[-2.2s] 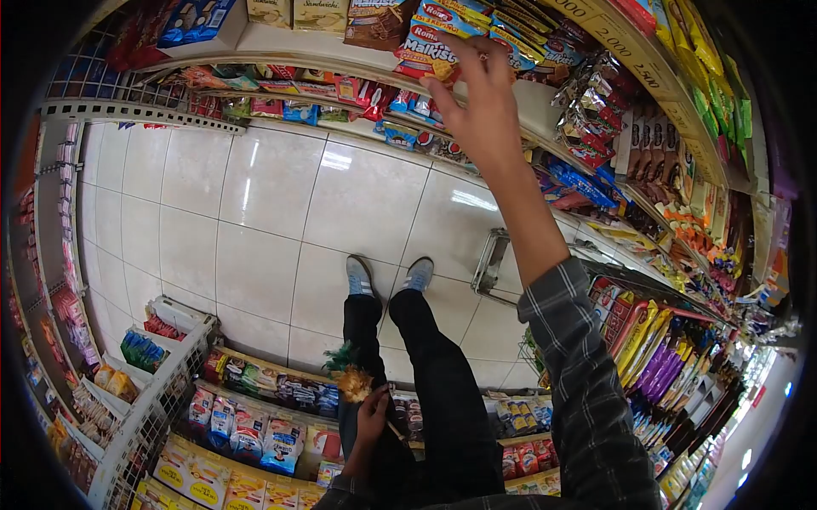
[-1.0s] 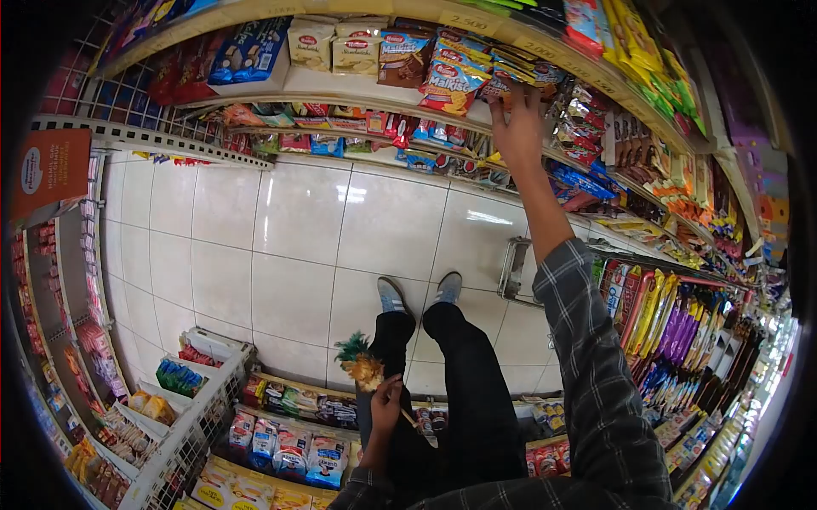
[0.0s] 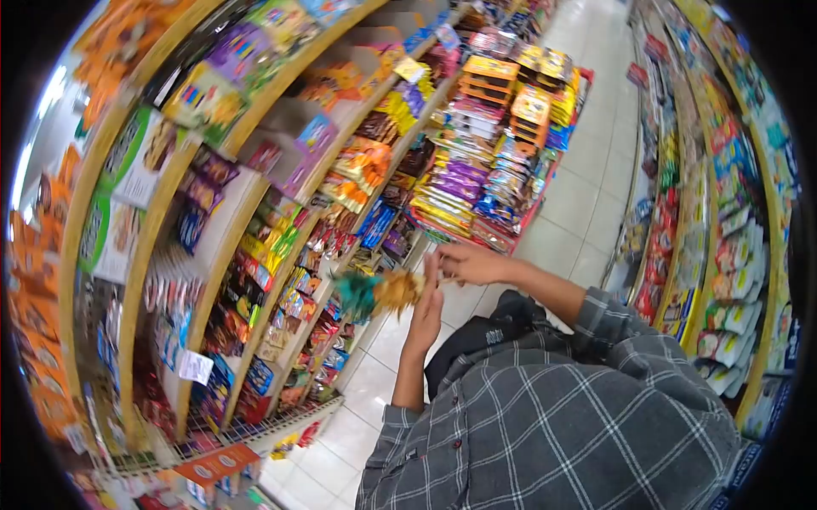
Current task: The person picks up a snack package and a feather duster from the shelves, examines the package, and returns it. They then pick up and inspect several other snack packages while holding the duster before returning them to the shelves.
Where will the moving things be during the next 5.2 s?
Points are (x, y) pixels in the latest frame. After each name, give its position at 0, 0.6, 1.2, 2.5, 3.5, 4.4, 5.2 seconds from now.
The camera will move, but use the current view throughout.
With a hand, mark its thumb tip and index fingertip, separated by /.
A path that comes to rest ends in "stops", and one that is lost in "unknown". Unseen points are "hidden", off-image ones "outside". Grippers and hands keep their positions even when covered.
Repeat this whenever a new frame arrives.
green and tan feather duster: (383, 292) (628, 119) (586, 139) (343, 284) (337, 35) (266, 163) (303, 264)
blue and black Malkist cracker pack: hidden hidden (453, 190) (336, 313) (326, 360) (311, 343) (343, 311)
left hand: (439, 288)/(440, 258) (495, 147)/(489, 154) (431, 186)/(437, 180) (306, 327)/(319, 306) (305, 362)/(312, 350) (281, 360)/(294, 339) (312, 334)/(320, 318)
right hand: (439, 267)/(436, 266) (618, 152)/(618, 166) (588, 174)/(587, 182) (389, 296)/(393, 292) unknown

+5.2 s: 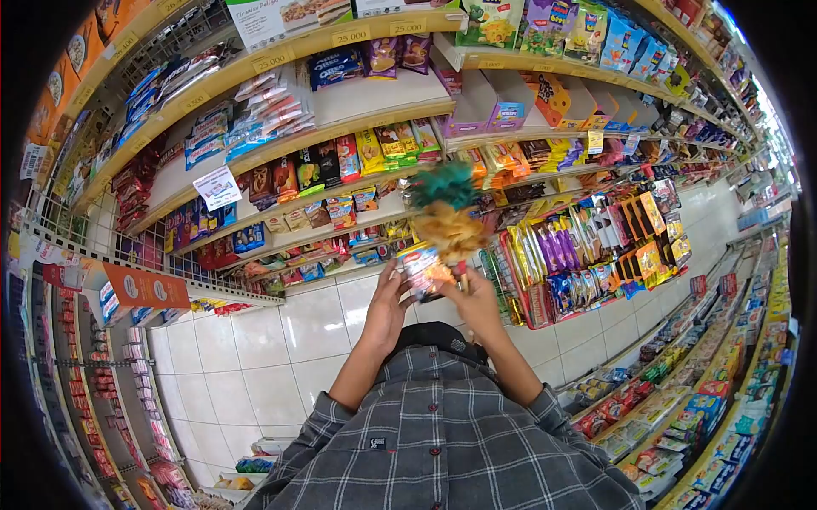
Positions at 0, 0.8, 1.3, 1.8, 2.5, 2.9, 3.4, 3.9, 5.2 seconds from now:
green and tan feather duster: (447, 214) (396, 291) (478, 311) (502, 342) (502, 332) (503, 330) (508, 319) (644, 296) (627, 261)
blue and black Malkist cracker pack: (424, 272) (376, 247) (358, 238) (365, 205) stops
left hand: (394, 273)/(401, 260) (359, 277)/(383, 266) (373, 232)/(364, 232) (374, 207)/(354, 207) (379, 199)/(353, 202) (389, 205)/(370, 205) (391, 212)/(374, 206) (429, 321)/(420, 311) (501, 311)/(498, 304)
right hand: (437, 281)/(442, 273) (446, 314)/(444, 306) (500, 341)/(501, 343) (510, 378)/(511, 376) (508, 370)/(509, 369) (507, 373)/(509, 371) (519, 358)/(519, 356) (623, 309)/(622, 309) (605, 290)/(602, 299)

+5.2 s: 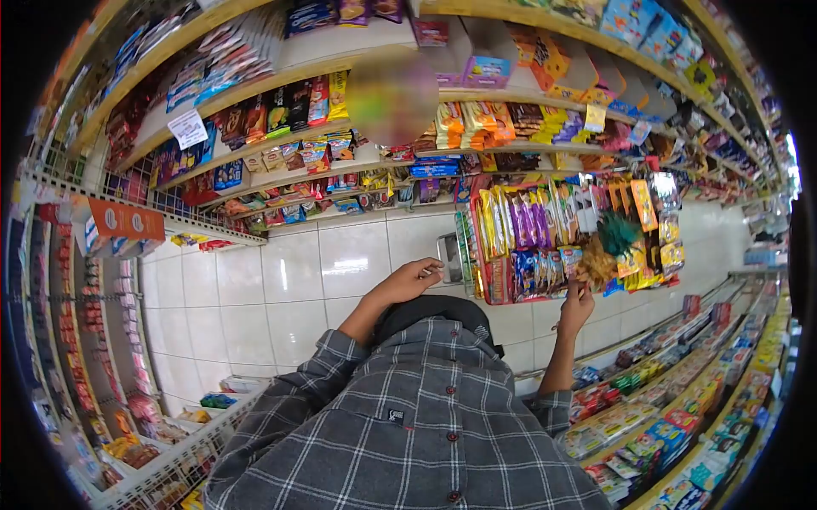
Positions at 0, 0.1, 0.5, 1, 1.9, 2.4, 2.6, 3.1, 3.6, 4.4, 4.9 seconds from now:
green and tan feather duster: (605, 252) (605, 250) (502, 193) (333, 228) (333, 158) (272, 204) (294, 226) (332, 212) (409, 280) (473, 324) (471, 316)
blue and black Malkist cracker pack: (573, 263) (570, 259) (438, 219) (293, 213) (317, 214) (319, 204) (291, 196) (301, 218) (326, 201) (336, 148) (335, 148)
left hand: (441, 276)/(443, 268) (440, 271)/(445, 263) (414, 212)/(442, 207) (277, 201)/(315, 187) (293, 201)/(328, 195) (298, 218)/(321, 200) (272, 213)/(302, 197) (286, 212)/(310, 201) (327, 196)/(328, 197) (346, 151)/(326, 149) (346, 152)/(324, 150)
right hand: (573, 279)/(568, 289) (571, 277)/(565, 288) (452, 249)/(451, 259) (364, 266)/(370, 261) (341, 221)/(339, 222) (306, 246)/(312, 235) (332, 255)/(340, 245) (366, 249)/(374, 243) (427, 310)/(430, 311) (458, 363)/(458, 362) (461, 356)/(462, 356)

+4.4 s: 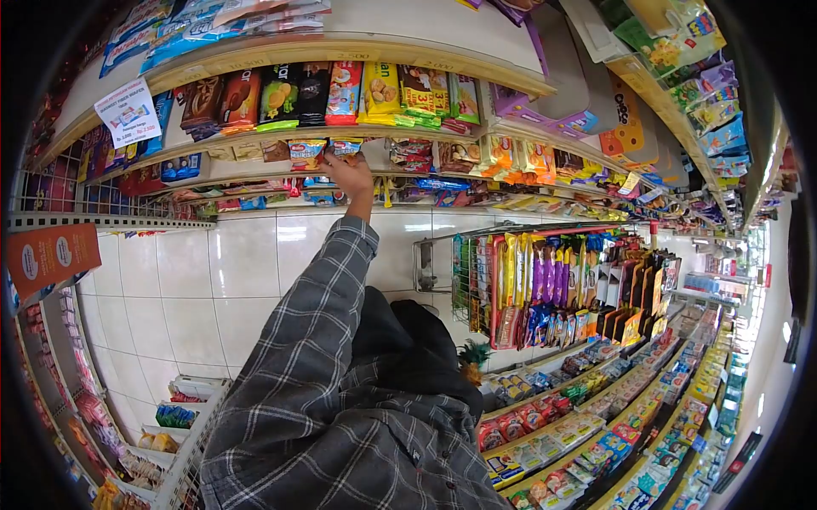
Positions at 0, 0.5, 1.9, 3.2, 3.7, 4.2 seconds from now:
green and tan feather duster: (472, 363) (471, 356) (464, 366) (590, 307) (577, 303) (593, 299)
left hand: (356, 155)/(328, 148) (353, 155)/(323, 147) (336, 158)/(336, 155) (308, 302)/(312, 296) (328, 315)/(331, 306) (324, 330)/(327, 322)
right hand: (458, 402)/(456, 400) (461, 396)/(460, 394) (454, 394)/(452, 394) (573, 341)/(585, 339) (569, 339)/(583, 335) (572, 333)/(583, 332)

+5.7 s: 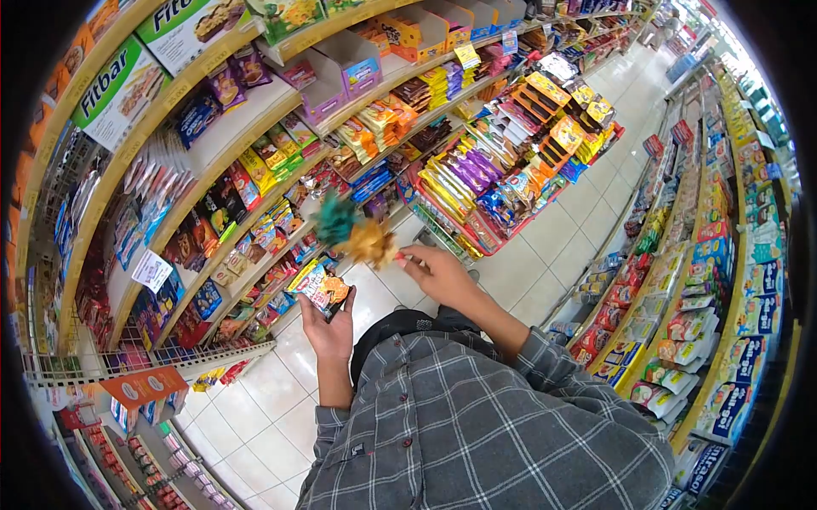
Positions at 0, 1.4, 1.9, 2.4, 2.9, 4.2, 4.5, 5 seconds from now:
green and tan feather duster: (356, 235) (333, 221) (332, 203) (291, 249) (359, 233) (440, 263) stops
blue and black Malkist cracker pack: (320, 288) (317, 282) (334, 270) (346, 256) (344, 251) (284, 223) stops
left hand: (297, 296)/(314, 274) (288, 290)/(304, 269) (308, 272)/(324, 258) (311, 272)/(327, 255) (342, 254)/(338, 240) (304, 232)/(288, 215) (304, 234)/(293, 218) (277, 239)/(264, 237)
right hand: (402, 266)/(400, 258) (380, 251)/(383, 249) (357, 259)/(360, 255) (334, 277)/(338, 272) (392, 246)/(398, 251) (465, 284)/(465, 291) (468, 287)/(468, 293) (471, 290)/(470, 294)

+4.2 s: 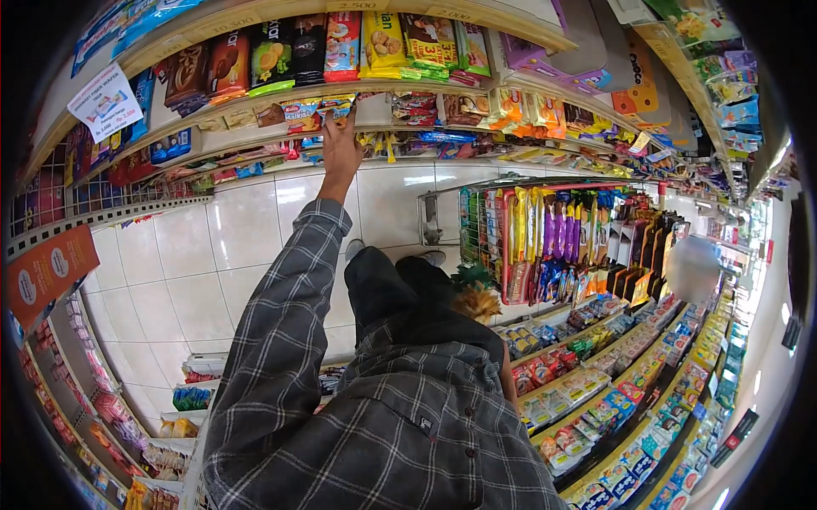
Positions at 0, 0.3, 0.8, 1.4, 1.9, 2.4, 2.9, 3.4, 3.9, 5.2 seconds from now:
green and tan feather duster: (476, 295) (477, 296) (475, 298) (478, 297) (545, 294) (584, 283) (604, 304) (581, 298) (478, 352) (395, 306)
blue and red Malkist cracker pack: hidden hidden hidden hidden hidden hidden hidden (529, 343) (450, 371) (331, 362)
left hand: (355, 142)/(354, 108) (354, 144)/(356, 116) (316, 126)/(303, 112) (298, 121)/(281, 111) (329, 315)/(325, 319) (368, 255)/(368, 252) (580, 317)/(574, 299) (514, 355)/(540, 319) (421, 380)/(472, 343) (290, 360)/(333, 335)
right hand: (488, 337)/(480, 338) (487, 339)/(480, 339) (486, 341)/(479, 339) (482, 339)/(479, 335) (546, 328)/(548, 329) (578, 309)/(591, 300) (592, 335)/(598, 322) (587, 335)/(581, 329) (521, 375)/(515, 364) (435, 360)/(436, 345)

